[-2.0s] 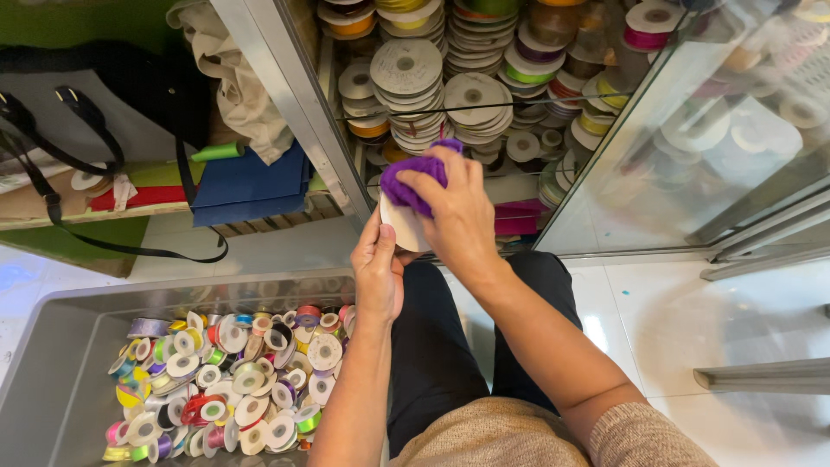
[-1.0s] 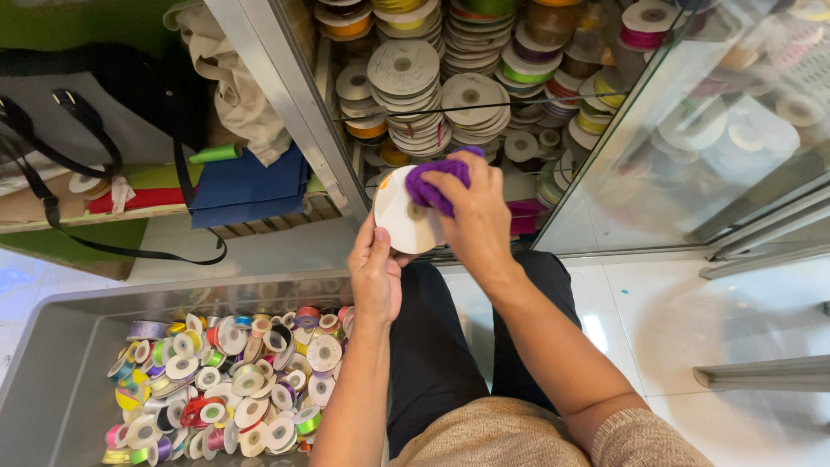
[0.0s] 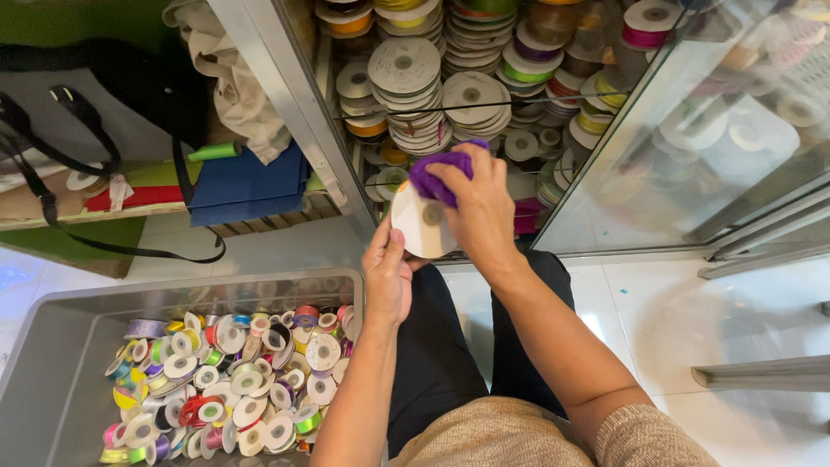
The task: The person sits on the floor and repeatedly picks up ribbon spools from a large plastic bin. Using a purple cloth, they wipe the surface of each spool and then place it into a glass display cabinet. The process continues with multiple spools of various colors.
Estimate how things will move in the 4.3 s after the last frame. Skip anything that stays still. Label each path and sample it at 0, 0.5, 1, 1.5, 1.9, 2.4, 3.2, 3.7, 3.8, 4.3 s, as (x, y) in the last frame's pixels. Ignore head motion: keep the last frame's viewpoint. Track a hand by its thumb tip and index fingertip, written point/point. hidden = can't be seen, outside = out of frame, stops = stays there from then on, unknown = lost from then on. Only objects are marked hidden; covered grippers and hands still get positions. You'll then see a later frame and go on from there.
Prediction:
purple cloth: (441, 174) (498, 181) (536, 135) (518, 118) (507, 114) (501, 133) (359, 266) (315, 338) (314, 341) (317, 351)
white ribbon spool with orange mark: (427, 217) (463, 178) (486, 126) (475, 102) (472, 95) stops
left hand: (394, 229)/(394, 205) (436, 184)/(438, 170) (459, 130)/(466, 131) (467, 129)/(461, 130) (467, 128)/(454, 126) (471, 140)/(457, 127) (312, 290)/(309, 278) (296, 381)/(291, 376) (303, 391)/(299, 386) (350, 398)/(333, 400)
right hand: (441, 195)/(431, 173) (490, 189)/(494, 163) (532, 112)/(541, 107) (519, 93)/(527, 90) (508, 91)/(518, 87) (496, 109)/(504, 110) (343, 253)/(347, 240) (294, 332)/(295, 318) (293, 340)/(293, 326) (300, 346)/(299, 336)

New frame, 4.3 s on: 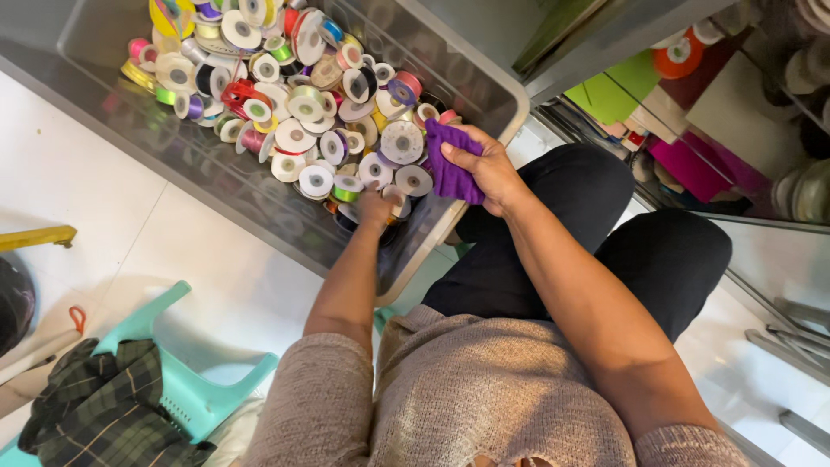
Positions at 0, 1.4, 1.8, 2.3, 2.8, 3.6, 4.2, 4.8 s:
purple cloth: (451, 163) (489, 126) (513, 125) (513, 127) (501, 137) (497, 145) (489, 157) (517, 134)
left hand: (397, 192)/(377, 180) (398, 178)/(408, 165) (425, 174)/(431, 161) (397, 156)/(389, 148) (384, 185)/(372, 171) (420, 160)/(409, 150) (421, 180)/(418, 157) (456, 118)/(448, 102)
right hand: (438, 143)/(441, 127) (487, 102)/(492, 91) (517, 100)/(524, 90) (518, 102)/(525, 90) (502, 114)/(508, 100) (489, 125)/(494, 105) (487, 140)/(485, 114) (510, 135)/(512, 102)

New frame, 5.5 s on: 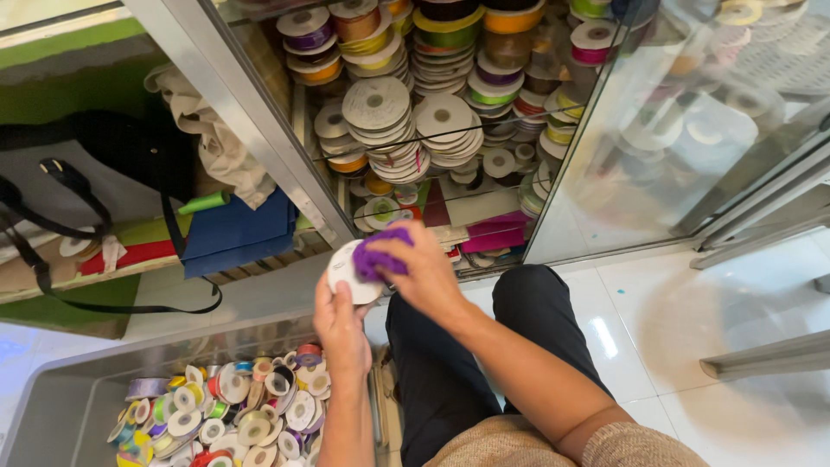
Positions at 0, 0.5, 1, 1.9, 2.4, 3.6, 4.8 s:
purple cloth: (381, 254) (390, 250) (412, 230) (417, 234) (436, 222) (450, 221) (432, 242)
small white ribbon spool with black lettering: (358, 272) (364, 243) (396, 250) (406, 243) (408, 244) (430, 261) (405, 242)
left hand: (336, 283)/(333, 262) (339, 262)/(335, 235) (392, 266)/(375, 234) (401, 264)/(384, 230) (401, 272)/(379, 237) (421, 285)/(406, 252) (400, 271)/(377, 238)
right hand: (377, 268)/(368, 246) (382, 268)/(371, 247) (398, 250)/(396, 220) (411, 255)/(403, 232) (427, 238)/(424, 214) (439, 234)/(440, 210) (429, 262)/(422, 238)

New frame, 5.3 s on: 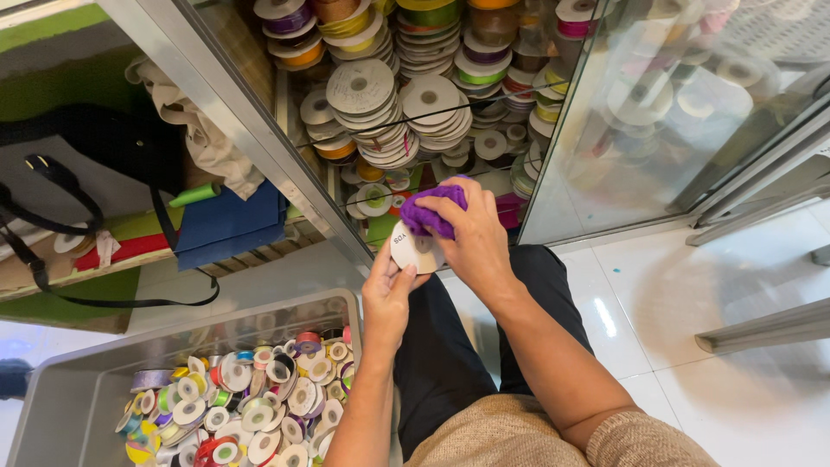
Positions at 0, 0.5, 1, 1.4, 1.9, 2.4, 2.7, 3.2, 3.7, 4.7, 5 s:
purple cloth: (431, 210) (405, 240) (420, 234) (441, 209) (425, 219) (417, 236) (444, 213) (419, 230) (443, 214) (484, 127) (469, 115)
small white ribbon spool with black lettering: (419, 244) (407, 232) (393, 234) (410, 240) (421, 248) (394, 230) (418, 241) (420, 253) (412, 224) (437, 119) (428, 108)
left hand: (411, 266)/(394, 233) (405, 262)/(394, 234) (388, 262)/(366, 231) (404, 265)/(383, 233) (421, 264)/(407, 232) (391, 256)/(368, 226) (411, 266)/(390, 235) (426, 268)/(416, 237) (408, 248)/(386, 220) (431, 134)/(409, 128) (433, 125)/(409, 114)
right hand: (428, 225)/(419, 203) (406, 262)/(395, 238) (420, 255)/(410, 233) (438, 229)/(431, 204) (422, 237)/(415, 216) (414, 259)/(406, 235) (438, 229)/(432, 205) (417, 249)/(410, 225) (434, 228)/(431, 202) (491, 102)/(494, 108) (474, 90)/(478, 98)

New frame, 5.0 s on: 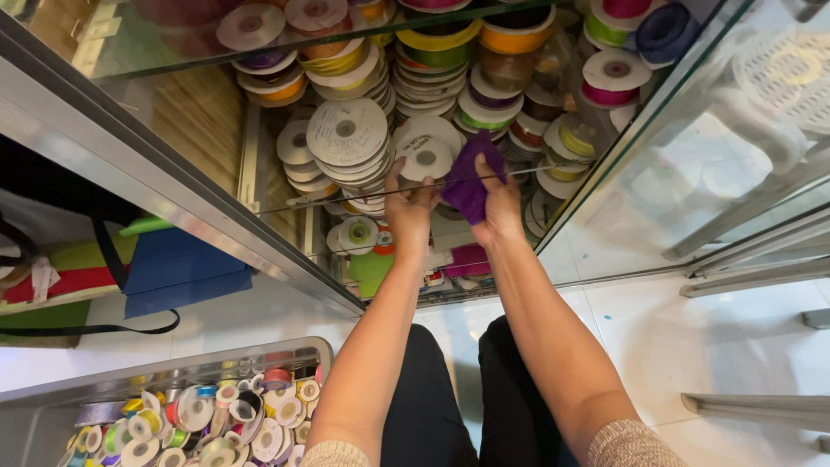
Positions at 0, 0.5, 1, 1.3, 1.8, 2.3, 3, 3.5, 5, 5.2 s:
purple cloth: (471, 176) (458, 169) (454, 191) (451, 207) (423, 260) (329, 351) (280, 420) (282, 414) (282, 401) (286, 402)
small white ribbon spool with black lettering: (424, 158) (417, 140) (420, 143) (415, 136) (415, 136) (415, 136) hidden hidden hidden hidden
left hand: (428, 178)/(401, 160) (422, 172)/(406, 150) (426, 174)/(405, 149) (435, 179)/(405, 155) (408, 246)/(404, 224) (310, 357)/(304, 342) (294, 446)/(287, 441) (313, 448)/(313, 444) (290, 445)/(288, 445) (295, 428)/(294, 424)
right hand: (479, 150)/(482, 159) (462, 141)/(468, 147) (460, 165)/(468, 179) (454, 177)/(462, 190) (417, 239)/(423, 239) (304, 349)/(312, 327) (259, 418)/(262, 398) (264, 410)/(268, 391) (272, 391)/(275, 379) (275, 392)/(278, 380)

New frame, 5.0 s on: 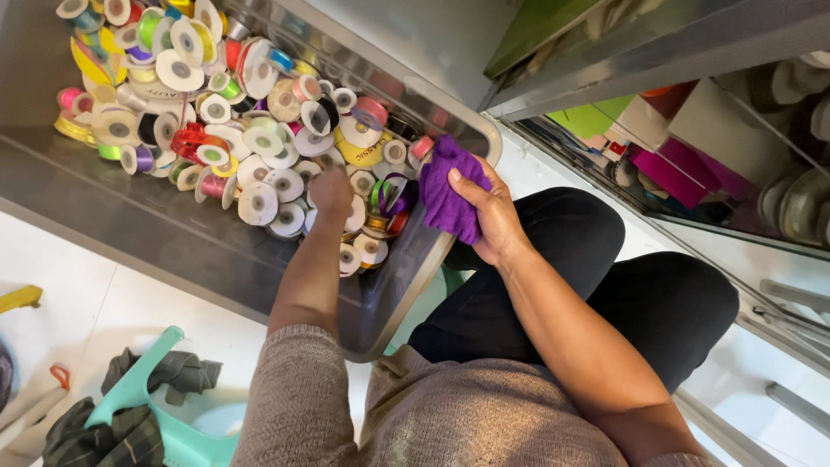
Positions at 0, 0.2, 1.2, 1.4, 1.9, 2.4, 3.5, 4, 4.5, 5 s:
purple cloth: (451, 189) (452, 192) (450, 191) (451, 191) (449, 191) (455, 192) outside (786, 309) (818, 337) outside
yellow CLASSIC ribbon spool: (358, 145) (358, 145) (357, 137) (357, 138) (354, 132) (351, 142) (438, 205) (632, 265) (778, 273) (776, 305)
left hand: (346, 184)/(343, 181) (356, 171)/(355, 166) (354, 148)/(344, 156) (348, 145)/(345, 152) (352, 139)/(344, 144) (357, 153)/(337, 152) (404, 205)/(398, 190) (592, 267)/(588, 210) (723, 292)/(724, 209) (719, 317)/(728, 241)

